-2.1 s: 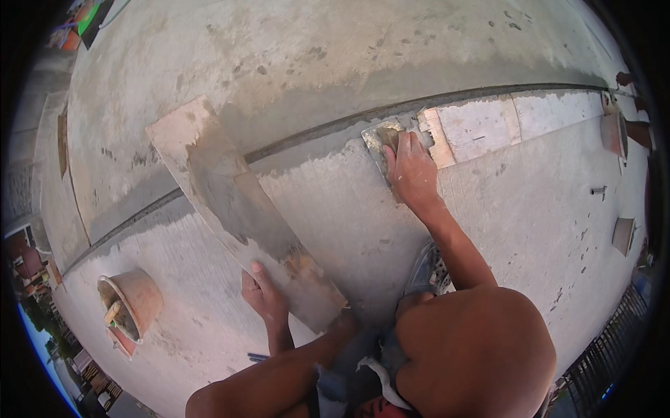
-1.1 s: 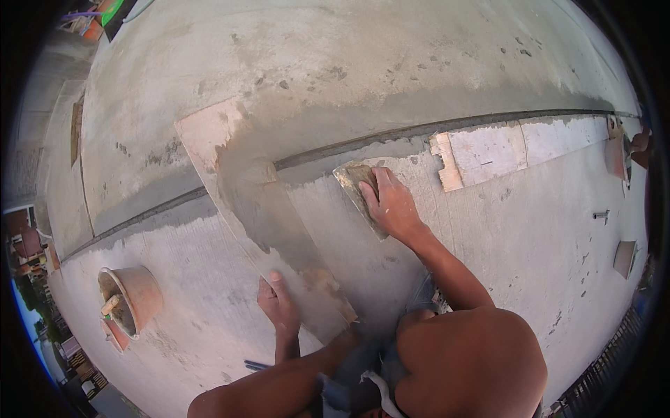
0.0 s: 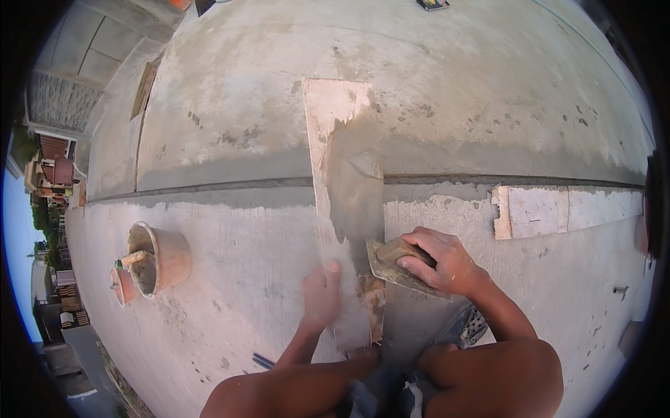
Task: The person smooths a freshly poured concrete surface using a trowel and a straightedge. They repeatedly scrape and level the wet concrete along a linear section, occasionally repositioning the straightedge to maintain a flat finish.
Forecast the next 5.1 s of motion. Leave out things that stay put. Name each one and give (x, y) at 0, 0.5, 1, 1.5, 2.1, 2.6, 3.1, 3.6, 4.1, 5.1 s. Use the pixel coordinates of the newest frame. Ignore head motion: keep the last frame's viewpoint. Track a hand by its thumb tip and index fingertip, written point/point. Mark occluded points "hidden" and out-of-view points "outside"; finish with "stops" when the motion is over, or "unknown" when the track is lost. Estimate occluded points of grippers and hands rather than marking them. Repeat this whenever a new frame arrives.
steel finishing trowel with wooden handle: (406, 266) (398, 269) (463, 232) (447, 228) (407, 225) (408, 220) (398, 254) (582, 207) (505, 173) (453, 172)
mortar-covered plywood board: (349, 209) (353, 205) (305, 229) (313, 231) (320, 225) (312, 226) (334, 221) (307, 210) (290, 235) (281, 252)
left hand: (334, 263)/(337, 259) (335, 268)/(338, 262) (294, 272)/(302, 264) (304, 273)/(311, 265) (313, 274)/(317, 266) (307, 279)/(313, 272) (315, 256)/(328, 267) (293, 247)/(311, 253) (283, 275)/(296, 274) (275, 287)/(291, 286)
right hand: (402, 258)/(407, 235) (398, 252)/(389, 243) (463, 226)/(473, 216) (447, 223)/(459, 215) (407, 218)/(420, 209) (407, 213)/(419, 205) (393, 266)/(398, 242) (568, 174)/(558, 184) (495, 167)/(489, 163) (438, 170)/(438, 163)

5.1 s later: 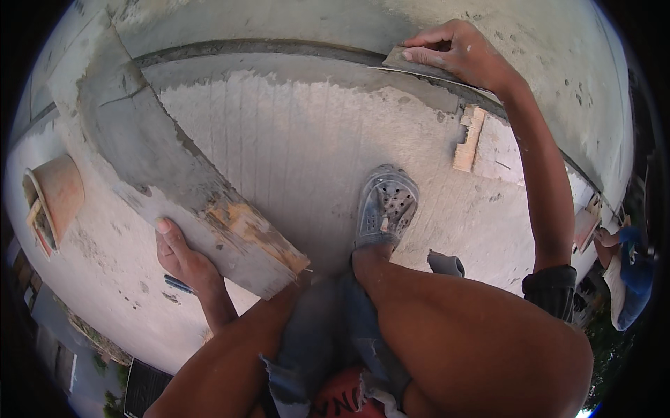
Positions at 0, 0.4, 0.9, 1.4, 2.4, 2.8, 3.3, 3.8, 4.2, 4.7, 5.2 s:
steel finishing trowel with wooden handle: (429, 68) (451, 75) (430, 63) (457, 81) (514, 102) (343, 110) (465, 83) (407, 64) (449, 72) (388, 61) (357, 46)
mortar-covered plywood board: (159, 163) (169, 150) (173, 149) (178, 146) (212, 121) (221, 107) (189, 133) (195, 135) (193, 132) (192, 131) (184, 131)
left hand: (156, 222)/(179, 206) (159, 213)/(184, 201) (164, 213)/(186, 197) (166, 211)/(190, 198) (195, 191)/(215, 175) (201, 184)/(231, 184) (178, 194)/(202, 183) (185, 201)/(207, 189) (183, 200)/(206, 187) (183, 202)/(203, 185) (176, 202)/(198, 187)
right hand: (409, 57)/(409, 47) (430, 63)/(431, 57) (416, 54)/(415, 44) (441, 70)/(442, 60) (500, 73)/(482, 62) (343, 135)/(349, 80) (459, 67)/(451, 57) (391, 49)/(389, 44) (439, 56)/(435, 52) (374, 45)/(373, 41) (349, 29)/(351, 32)

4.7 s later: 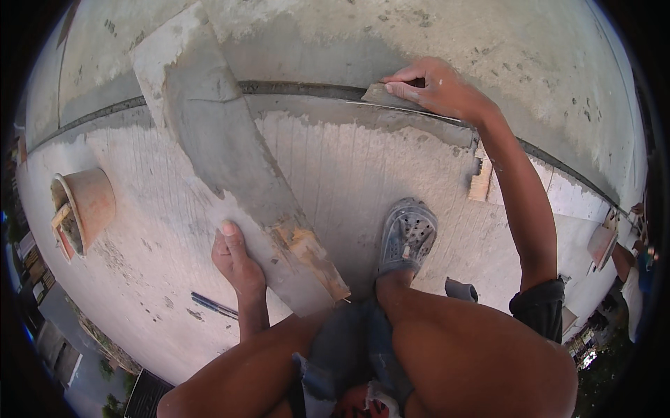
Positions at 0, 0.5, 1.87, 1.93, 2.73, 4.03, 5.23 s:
steel finishing trowel with wooden handle: (404, 101) (376, 89) (496, 130) (499, 132) (535, 136) (455, 174) (397, 178)
mortar-covered plywood board: (231, 162) (224, 162) (237, 160) (239, 160) (238, 156) (224, 141) (224, 166)
left hand: (222, 225)/(239, 212) (215, 225)/(235, 214) (221, 220)/(244, 216) (221, 219)/(246, 215) (231, 220)/(249, 209) (214, 205)/(235, 198) (223, 232)/(242, 226)
right hand: (391, 87)/(390, 82) (368, 74)/(370, 75) (481, 117)/(478, 112) (489, 119)/(485, 114) (527, 111)/(517, 104) (457, 171)/(475, 167) (396, 182)/(413, 168)

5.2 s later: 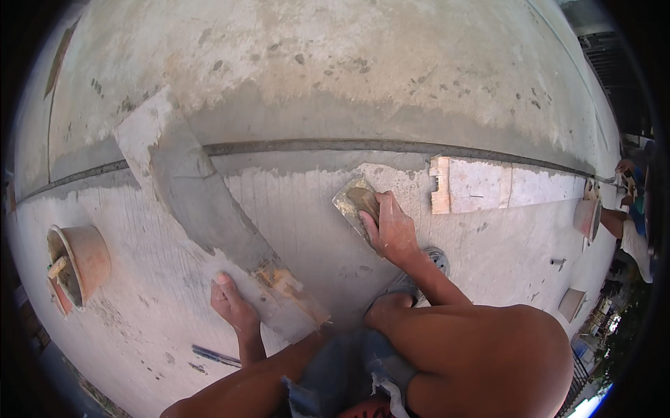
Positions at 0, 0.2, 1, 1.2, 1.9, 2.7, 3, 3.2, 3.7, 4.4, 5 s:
steel finishing trowel with wooden handle: (364, 210) (411, 179) (347, 202) (359, 185) (341, 179) (308, 177) (294, 174) (274, 210) (305, 202) (323, 191) (321, 219)
mortar-covered plywood board: (211, 219) (207, 217) (216, 211) (216, 212) (207, 212) (195, 217) (190, 220) (191, 223) (194, 223) (214, 206) (233, 196)
left hand: (217, 277)/(233, 273) (215, 275)/(233, 271) (222, 274)/(235, 265) (224, 274)/(235, 263) (217, 278)/(234, 272) (210, 280)/(220, 267) (207, 283)/(214, 268) (206, 285)/(210, 267) (210, 281)/(219, 268) (215, 265)/(228, 257) (229, 244)/(240, 237)
right hand: (364, 214)/(377, 198) (407, 176)/(424, 170) (353, 202)/(364, 185) (358, 186)/(371, 171) (338, 180)/(350, 165) (306, 186)/(316, 168) (293, 179)/(303, 161) (275, 209)/(280, 189) (298, 193)/(295, 186) (321, 194)/(316, 166) (321, 200)/(303, 203)

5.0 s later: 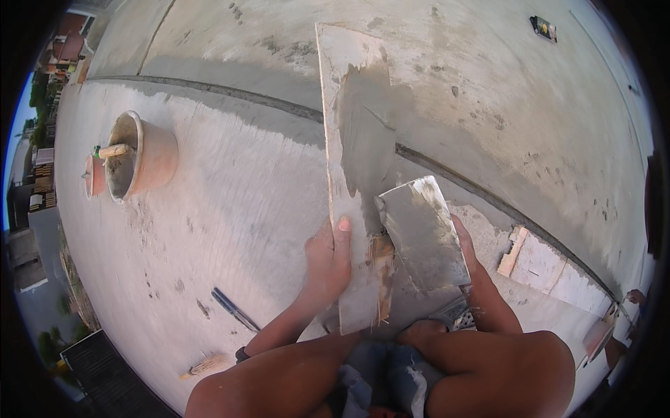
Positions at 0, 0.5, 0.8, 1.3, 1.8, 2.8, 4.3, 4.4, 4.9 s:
steel finishing trowel with wooden handle: (424, 234) (472, 213) (444, 204) (441, 204) (432, 203) (420, 207) (379, 195) (383, 168) (373, 207)
mortar-covered plywood board: (361, 178) (310, 184) (309, 188) (314, 190) (316, 187) (311, 186) (286, 185) (287, 183) (284, 190)
left hand: (342, 219)/(344, 217) (299, 242)/(311, 237) (302, 251)/(311, 239) (308, 250)/(314, 238) (310, 250)/(316, 240) (306, 252)/(314, 244) (284, 251)/(300, 251) stops
right hand: (434, 218)/(413, 214) (473, 219)/(481, 202) (445, 212)/(452, 194) (441, 212)/(449, 195) (431, 212)/(438, 196) (423, 211)/(430, 196) (379, 199)/(386, 186) (381, 180)/(389, 167) (376, 208)/(382, 194)

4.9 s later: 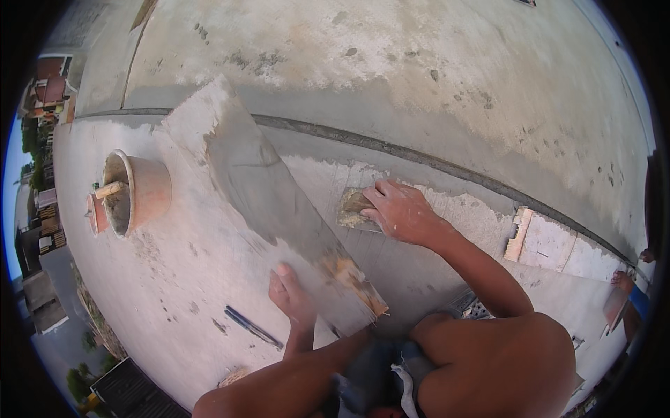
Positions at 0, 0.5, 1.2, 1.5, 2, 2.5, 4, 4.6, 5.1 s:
steel finishing trowel with wooden handle: (365, 209) (375, 244) (361, 131) (342, 131) (362, 138) (403, 147) (461, 167) (520, 189) (485, 178)
mortar-covered plywood board: (272, 205) (287, 194) (253, 216) (246, 221) (252, 220) (264, 216) (289, 212) (290, 210) (299, 207)
left hand: (278, 266)/(294, 262) (283, 249)/(302, 259) (244, 257)/(262, 245) (241, 265)/(258, 253) (244, 263)/(259, 250) (254, 262)/(270, 247) (274, 259)/(295, 249) (273, 258)/(291, 245) (283, 256)/(299, 245)
right hand: (368, 210)/(373, 194) (381, 257)/(379, 229) (357, 121)/(355, 111) (337, 121)/(336, 115) (351, 127)/(350, 123) (391, 134)/(399, 140) (457, 156)/(452, 151) (517, 178)/(514, 175) (482, 166)/(478, 160)

